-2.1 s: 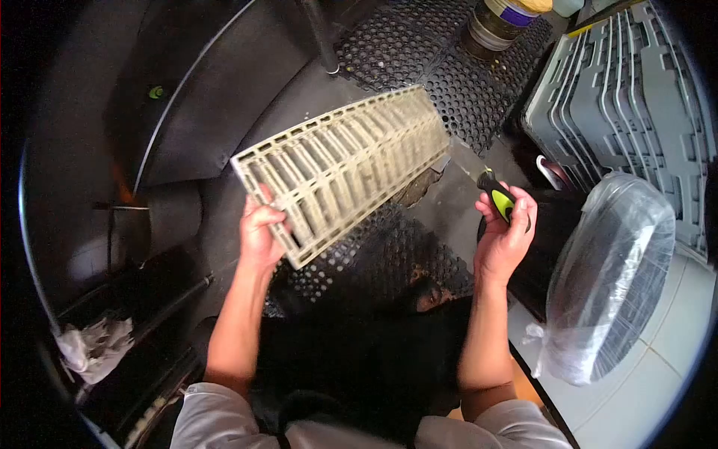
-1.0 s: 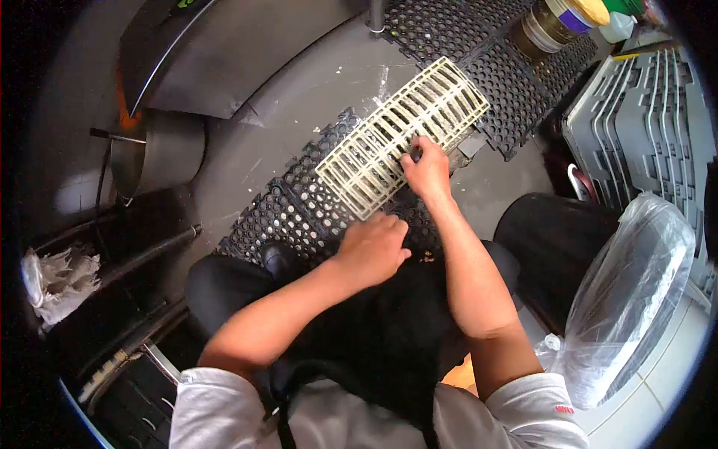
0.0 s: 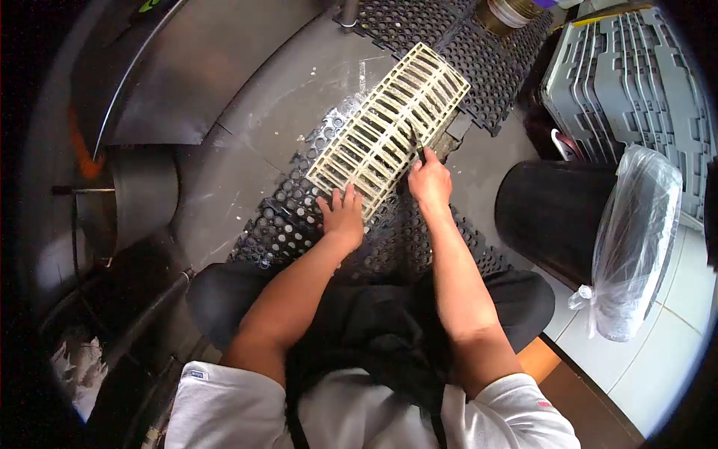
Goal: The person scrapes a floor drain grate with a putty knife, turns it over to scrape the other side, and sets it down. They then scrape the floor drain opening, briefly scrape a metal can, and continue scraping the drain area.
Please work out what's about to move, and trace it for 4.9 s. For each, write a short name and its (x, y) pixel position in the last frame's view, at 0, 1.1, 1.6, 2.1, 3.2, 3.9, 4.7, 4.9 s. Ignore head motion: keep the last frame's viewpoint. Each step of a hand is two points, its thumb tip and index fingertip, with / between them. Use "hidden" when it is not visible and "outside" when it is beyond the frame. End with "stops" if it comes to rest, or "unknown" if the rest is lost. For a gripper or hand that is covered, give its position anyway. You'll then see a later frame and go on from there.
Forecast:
cream plastic drain grate: (387, 128) (388, 118) (391, 116) (379, 147) (379, 144) (367, 146) stops
narrow putty knife with black-green handle: (420, 150) (425, 133) (425, 139) (411, 163) (414, 160) (412, 159) (420, 161) (419, 162)
left hand: (357, 226)/(357, 192) (369, 224)/(371, 187) (366, 218)/(366, 189) (342, 243)/(346, 225) (316, 208)/(337, 211) (323, 202)/(325, 206) (325, 202)/(332, 209) (327, 201)/(332, 209)
right hand: (418, 163)/(428, 147) (424, 147)/(431, 131) (423, 158)/(432, 140) (407, 187)/(415, 168) (408, 180)/(416, 161) (416, 173)/(420, 159) (423, 177)/(426, 164) (422, 178)/(426, 165)

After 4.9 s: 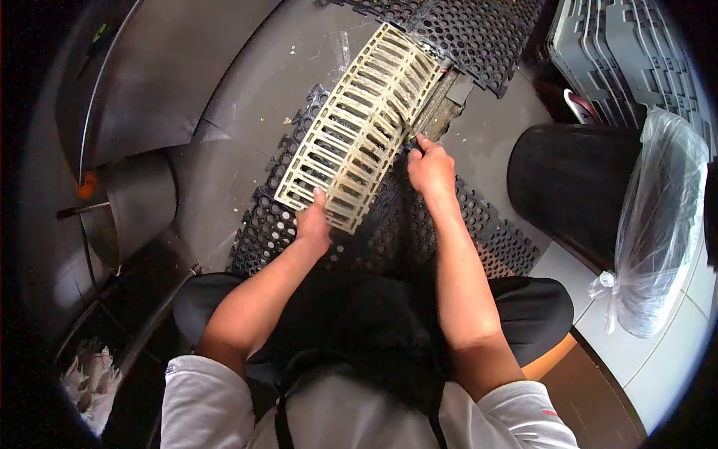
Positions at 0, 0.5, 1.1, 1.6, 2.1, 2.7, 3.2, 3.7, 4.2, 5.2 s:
narrow putty knife with black-green handle: (412, 134) (407, 127) (414, 133) (411, 131) (412, 127) (406, 123) (408, 117) (413, 116) (423, 111) (425, 112)
left hand: (316, 186)/(325, 193) (317, 186)/(326, 190) (317, 185)/(331, 188) (316, 183)/(334, 186) (316, 185)/(332, 188) (319, 183)/(334, 187) (315, 182)/(331, 186) (311, 179)/(325, 181) (340, 156)/(327, 183) (334, 158)/(303, 196)
right hand: (417, 151)/(421, 136) (415, 138)/(412, 126) (418, 145)/(419, 131) (416, 142)/(413, 128) (416, 140)/(416, 127) (415, 135)/(410, 128) (417, 129)/(412, 122) (418, 127)/(413, 119) (434, 117)/(424, 107) (441, 117)/(431, 110)

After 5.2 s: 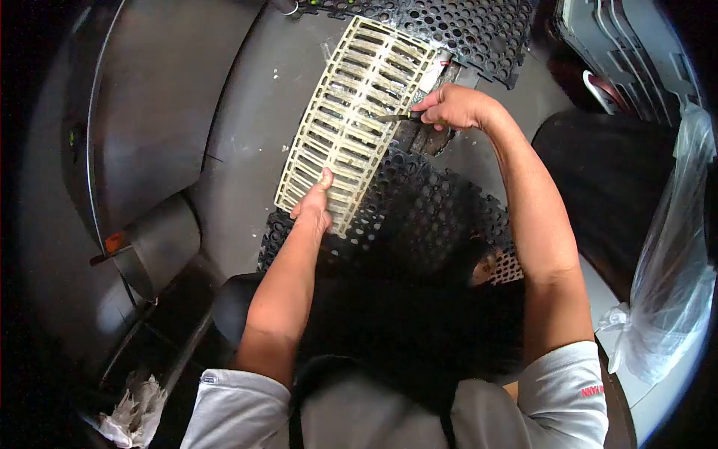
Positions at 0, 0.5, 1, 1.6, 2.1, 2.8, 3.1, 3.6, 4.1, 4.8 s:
cream plastic drain grate: (353, 117) (350, 119) (353, 118) (353, 118) (352, 119) (354, 118) (354, 118) (352, 117) (351, 117) (341, 129)
narrow putty knife with black-green handle: (408, 116) (412, 114) (403, 117) (403, 118) (396, 117) (386, 128) (386, 132) (381, 130) (380, 126) (380, 139)
left hand: (329, 171)/(310, 207) (329, 167)/(298, 215) (328, 170)/(315, 198) (330, 171)/(316, 196) (329, 168)/(307, 204) (326, 163)/(328, 183) (328, 164)/(334, 181) (329, 165)/(317, 196) (330, 166)/(309, 205) (330, 166)/(296, 215)
right hand: (425, 119)/(416, 111) (431, 116)/(417, 109) (414, 121)/(406, 114) (416, 125)/(407, 115) (404, 127)/(397, 117) (396, 136)/(389, 125) (395, 144)/(390, 131) (387, 134)/(389, 124) (387, 133)/(389, 120) (388, 150)/(390, 132)

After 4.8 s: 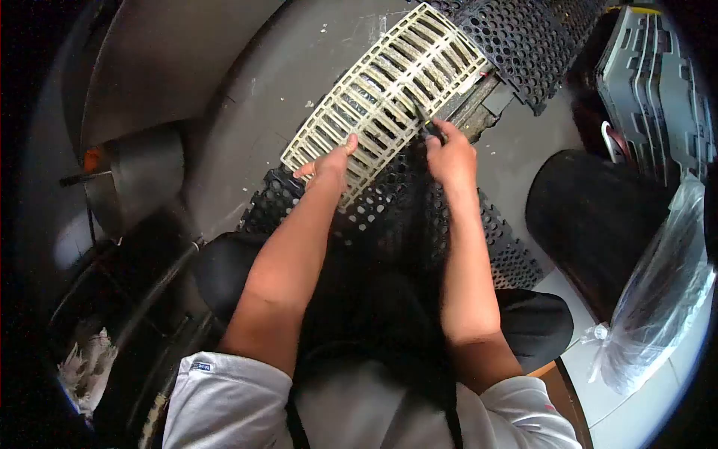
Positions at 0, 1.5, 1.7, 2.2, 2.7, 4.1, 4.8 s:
cream plastic drain grate: (381, 103) (363, 94) (300, 127) (300, 127) (300, 127) (374, 90) (373, 86)
narrow putty knife with black-green handle: (426, 125) (385, 112) (371, 61) hidden hidden hidden hidden
wide putty knife with black-green handle: hidden hidden hidden (82, 42) (324, 100) (408, 123) (410, 108)
left hand: (354, 137)/(300, 178) (343, 125)/(295, 165) (315, 58)/(248, 52) (110, 32)/(104, 24) (344, 194)/(323, 138) (357, 163)/(324, 112) (361, 162)/(322, 111)
right hand: (433, 137)/(436, 121) (387, 145)/(402, 113) (363, 107)/(387, 77) unknown

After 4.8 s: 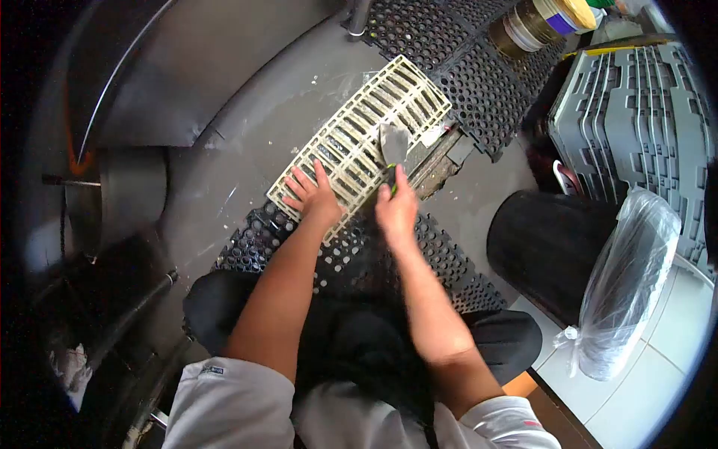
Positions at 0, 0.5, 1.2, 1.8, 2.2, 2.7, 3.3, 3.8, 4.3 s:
cream plastic drain grate: (359, 143) (364, 137) (366, 137) (367, 135) (367, 135) (366, 132) (340, 99) hidden hidden
wide putty knife with black-green handle: (394, 164) (411, 163) (436, 157) (436, 151) (422, 139) (427, 144) (409, 111) (396, 104) (388, 97)
right hand: (386, 188)/(402, 165) (405, 184)/(423, 167) (439, 172)/(443, 154) (437, 162)/(440, 144) (427, 156)/(430, 136) (428, 159)/(433, 141) (413, 128)/(419, 107) (399, 124)/(398, 108) (395, 116)/(390, 100)

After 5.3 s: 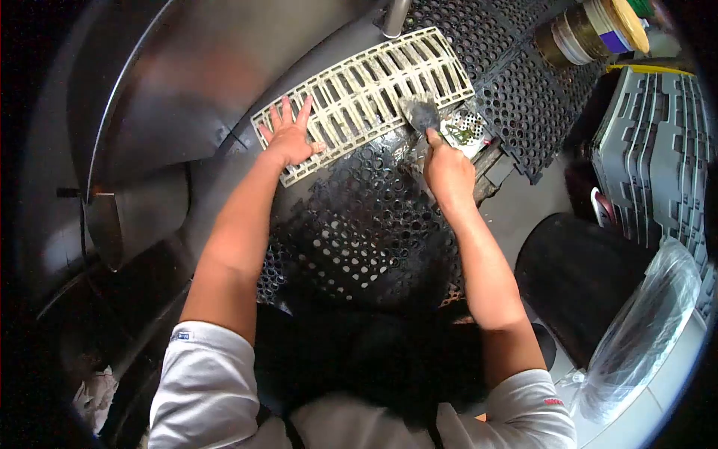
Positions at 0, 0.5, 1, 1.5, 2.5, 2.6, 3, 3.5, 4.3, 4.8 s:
wide putty knife with black-green handle: (429, 129) (437, 82) (531, 215) (483, 242) (504, 184) (496, 183) (444, 147) (370, 94) (382, 112) (382, 112)
stacked metal cans with yellow lid: (590, 30) (590, 30) (590, 30) (590, 30) (590, 30) (590, 30) (590, 30) (590, 30) (592, 54) (500, 85)
left hand: (322, 148)/(309, 97) (322, 149)/(308, 97) (360, 235)/(327, 177) (348, 245)/(335, 208) (365, 314)/(352, 260) (366, 327)/(354, 271) (354, 322)/(340, 267) (342, 327)/(329, 274) (362, 309)/(340, 259) (482, 156)/(448, 123)
right hand: (436, 149)/(431, 134) (439, 110)/(439, 88) (513, 267)/(551, 201) (482, 280)/(480, 225) (518, 219)/(504, 174) (513, 218)/(497, 175) (449, 174)/(450, 131) (366, 117)/(387, 82) (667, 71)/(669, 88) (531, 118)/(556, 117)

